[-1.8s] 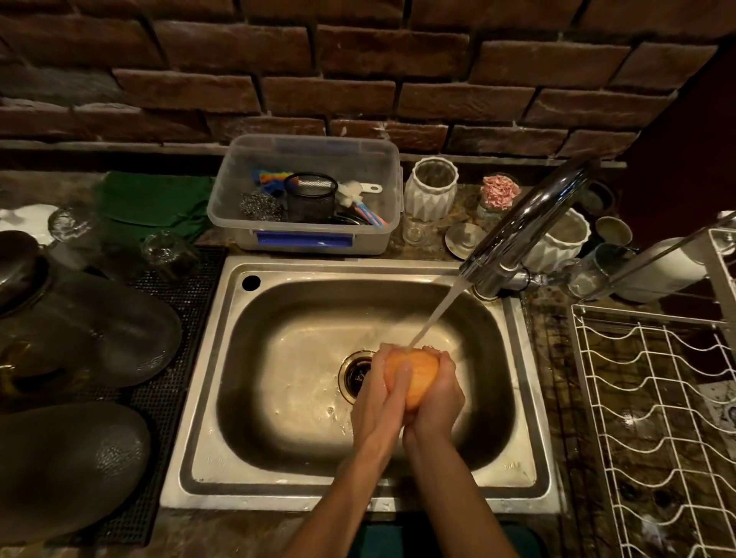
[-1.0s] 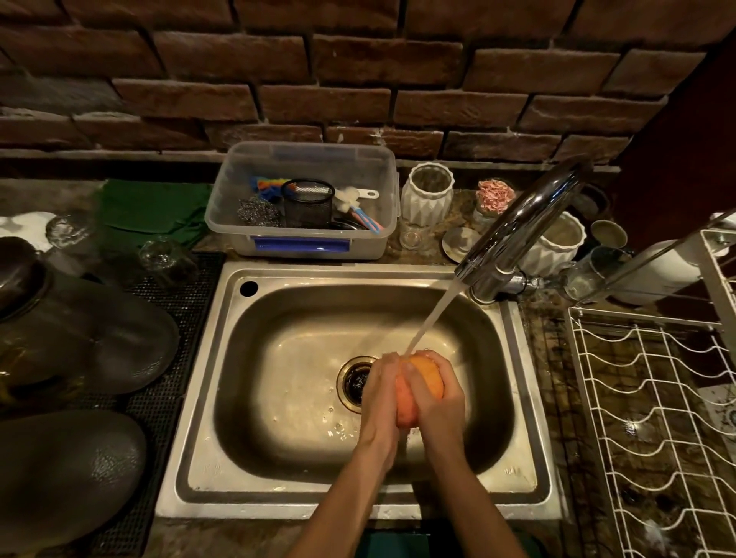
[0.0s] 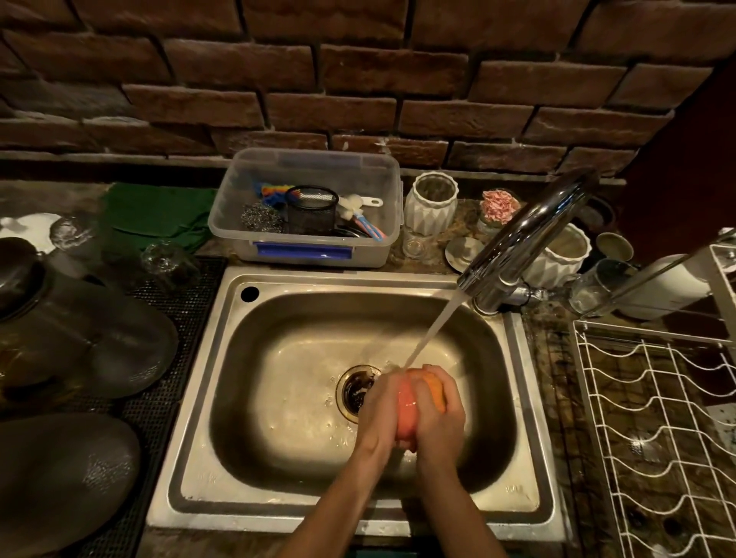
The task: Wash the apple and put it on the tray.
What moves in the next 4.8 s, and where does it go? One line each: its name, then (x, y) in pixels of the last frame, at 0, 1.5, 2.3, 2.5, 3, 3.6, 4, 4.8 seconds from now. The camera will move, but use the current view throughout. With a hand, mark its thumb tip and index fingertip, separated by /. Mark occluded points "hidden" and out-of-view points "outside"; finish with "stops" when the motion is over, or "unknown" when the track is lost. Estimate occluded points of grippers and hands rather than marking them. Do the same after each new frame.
red apple: (416, 405) (401, 385) (407, 391) (400, 389) (409, 396) (409, 392) (403, 388) (401, 408)
left hand: (399, 363)/(411, 371) (415, 375)/(399, 348) (417, 379)/(401, 353) (389, 360)/(393, 357) (392, 366)/(400, 361) (406, 384)/(391, 361) (375, 355)/(391, 362) (385, 376)/(389, 374)
right hand: (416, 375)/(421, 364) (414, 355)/(400, 355) (435, 364)/(413, 361) (403, 373)/(402, 356) (409, 380)/(412, 360) (423, 367)/(416, 366) (397, 375)/(408, 351) (400, 396)/(410, 377)

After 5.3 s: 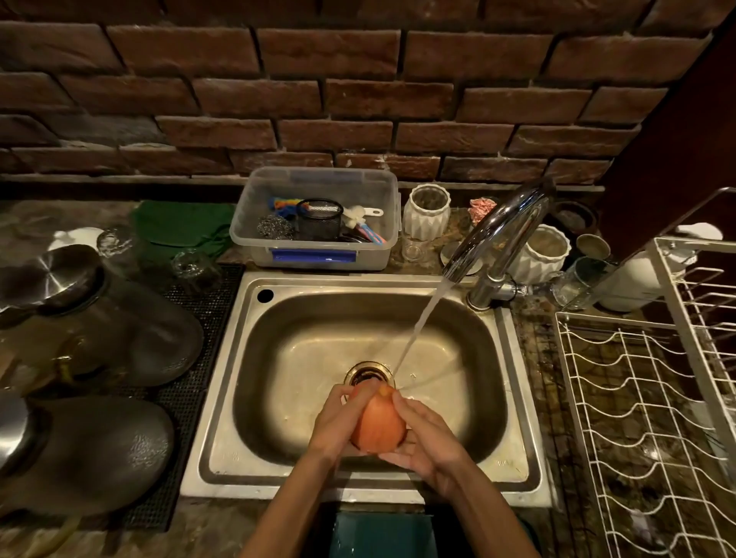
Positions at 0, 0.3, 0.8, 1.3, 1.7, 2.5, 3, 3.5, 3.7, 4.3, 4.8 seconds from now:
red apple: (378, 419) (380, 424) (430, 505) outside outside outside outside outside outside outside hidden
red and yellow apple: hidden outside outside outside outside outside outside outside outside (337, 429) (409, 367)
left hand: (377, 381)/(368, 391) (374, 386)/(370, 395) (425, 506)/(407, 469) outside outside outside outside outside outside (312, 449)/(303, 418) (412, 356)/(402, 335)
right hand: (388, 398)/(380, 401) (386, 397)/(384, 390) (436, 518)/(434, 458) outside outside outside/(493, 521) outside outside outside (327, 441)/(321, 411) (424, 356)/(418, 338)

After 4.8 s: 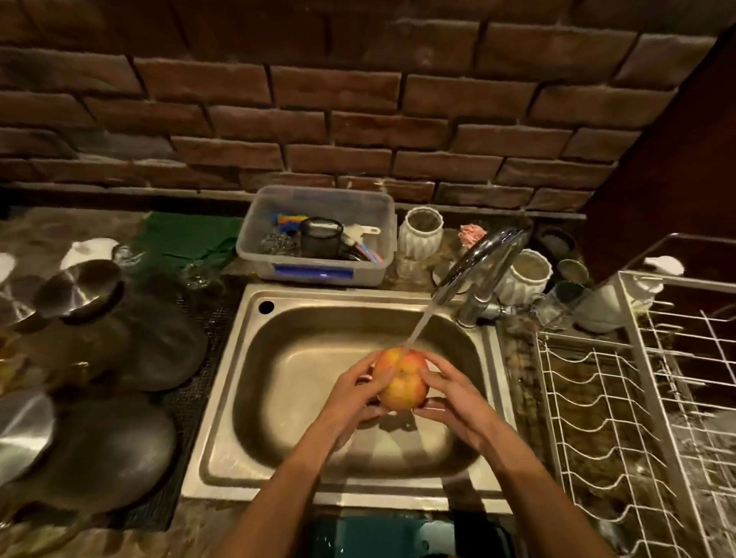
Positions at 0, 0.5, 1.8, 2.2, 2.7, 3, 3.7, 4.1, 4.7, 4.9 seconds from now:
left hand: (403, 369)/(395, 349) (405, 362)/(395, 337) (394, 373)/(380, 353) (379, 357)/(385, 352) (385, 350)/(394, 350) (409, 367)/(386, 344) (381, 366)/(397, 378) (387, 363)/(391, 359) (387, 354)/(405, 376) (391, 357)/(408, 372)
right hand: (414, 369)/(409, 352) (401, 374)/(408, 335) (406, 354)/(393, 357) (394, 368)/(396, 348) (386, 359)/(402, 345) (417, 356)/(404, 356) (405, 370)/(406, 355) (412, 362)/(399, 363) (405, 371)/(408, 355) (409, 367)/(413, 355)

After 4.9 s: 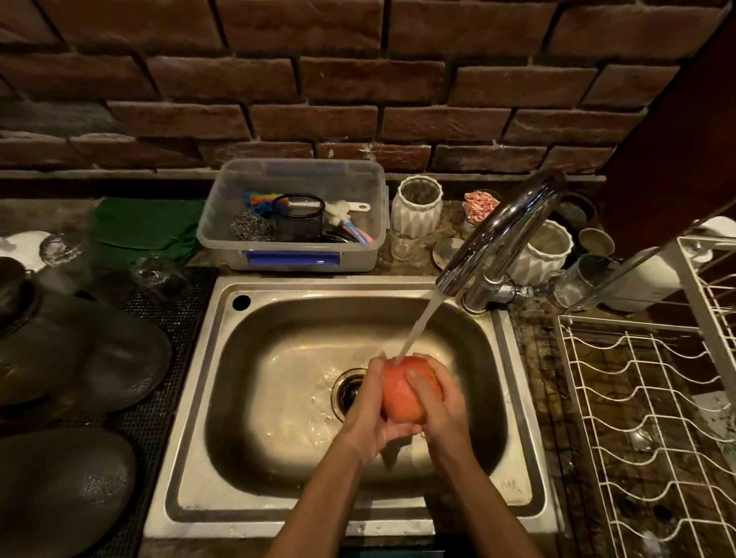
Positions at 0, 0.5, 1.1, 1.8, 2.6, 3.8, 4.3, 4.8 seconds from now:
red and yellow apple: (411, 390) (399, 396) (405, 390) (405, 397) (404, 394) (394, 388) (398, 393) (394, 401)
left hand: (388, 356)/(409, 372) (404, 382)/(387, 364) (375, 355)/(398, 383) (379, 378)/(383, 360) (390, 367)/(401, 360) (383, 360)/(374, 349) (393, 358)/(397, 355) (396, 384)/(380, 365)
right hand: (410, 368)/(414, 351) (414, 367)/(401, 382) (397, 379)/(402, 350) (408, 354)/(389, 374) (416, 367)/(413, 358) (408, 362)/(402, 343) (410, 369)/(407, 347) (418, 370)/(400, 370)

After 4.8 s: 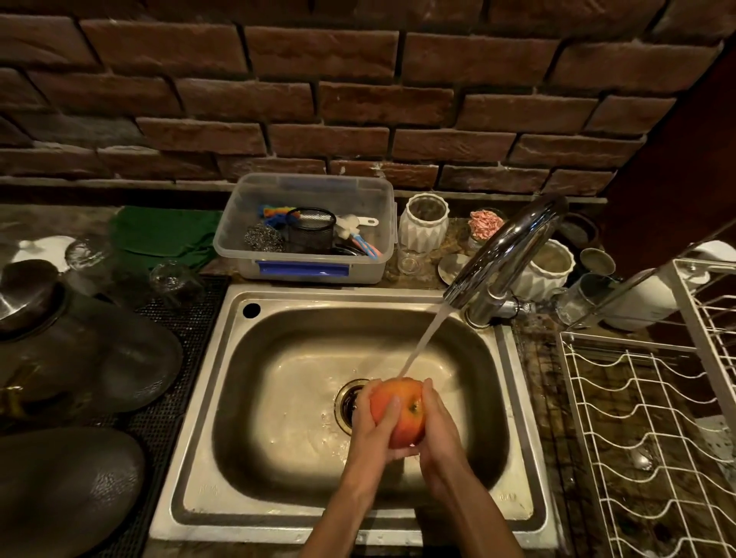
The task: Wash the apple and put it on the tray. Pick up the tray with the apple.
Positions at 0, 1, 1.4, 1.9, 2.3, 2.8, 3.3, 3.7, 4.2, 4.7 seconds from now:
red and yellow apple: (399, 412) (403, 432) (401, 429) (397, 482) outside outside outside outside stops
left hand: (402, 395)/(387, 376) (410, 439)/(394, 405) (398, 457)/(384, 396) (399, 511)/(392, 472) outside outside outside outside (335, 512)/(342, 476) (330, 489)/(338, 459)
right hand: (423, 382)/(405, 382) (411, 435)/(412, 397) (405, 467)/(410, 402) (404, 494)/(410, 457) outside outside outside outside (492, 422)/(479, 420) (522, 337)/(550, 300)

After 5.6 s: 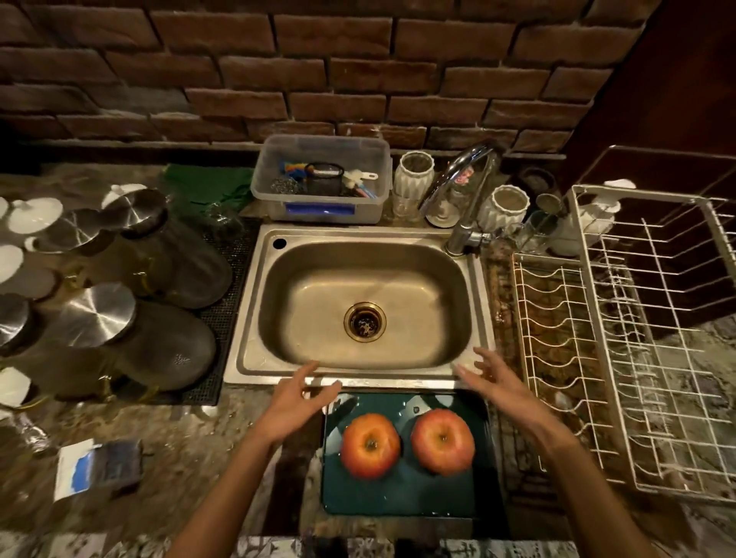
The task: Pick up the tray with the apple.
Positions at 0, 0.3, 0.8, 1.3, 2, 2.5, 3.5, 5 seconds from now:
red apple: (443, 442) (443, 442) (443, 437) (442, 439) (440, 420) (447, 369) (731, 258) outside
red and yellow apple: (370, 445) (370, 445) (371, 446) (371, 446) (361, 429) (341, 372) (597, 251) (647, 261)
dark green tray: (406, 456) (406, 456) (409, 453) (408, 454) (399, 435) (393, 384) (625, 294) (658, 294)
left hand: (342, 384)/(320, 363) (365, 446)/(328, 392) (382, 450)/(330, 411) (384, 449)/(346, 442) (372, 430)/(337, 425) (356, 370)/(314, 365) (669, 225)/(543, 229) (711, 242)/(600, 244)
right hand: (457, 364)/(466, 342) (452, 439)/(478, 389) (443, 444)/(474, 409) (438, 443)/(471, 410) (439, 424)/(463, 410) (447, 363)/(485, 368) outside outside

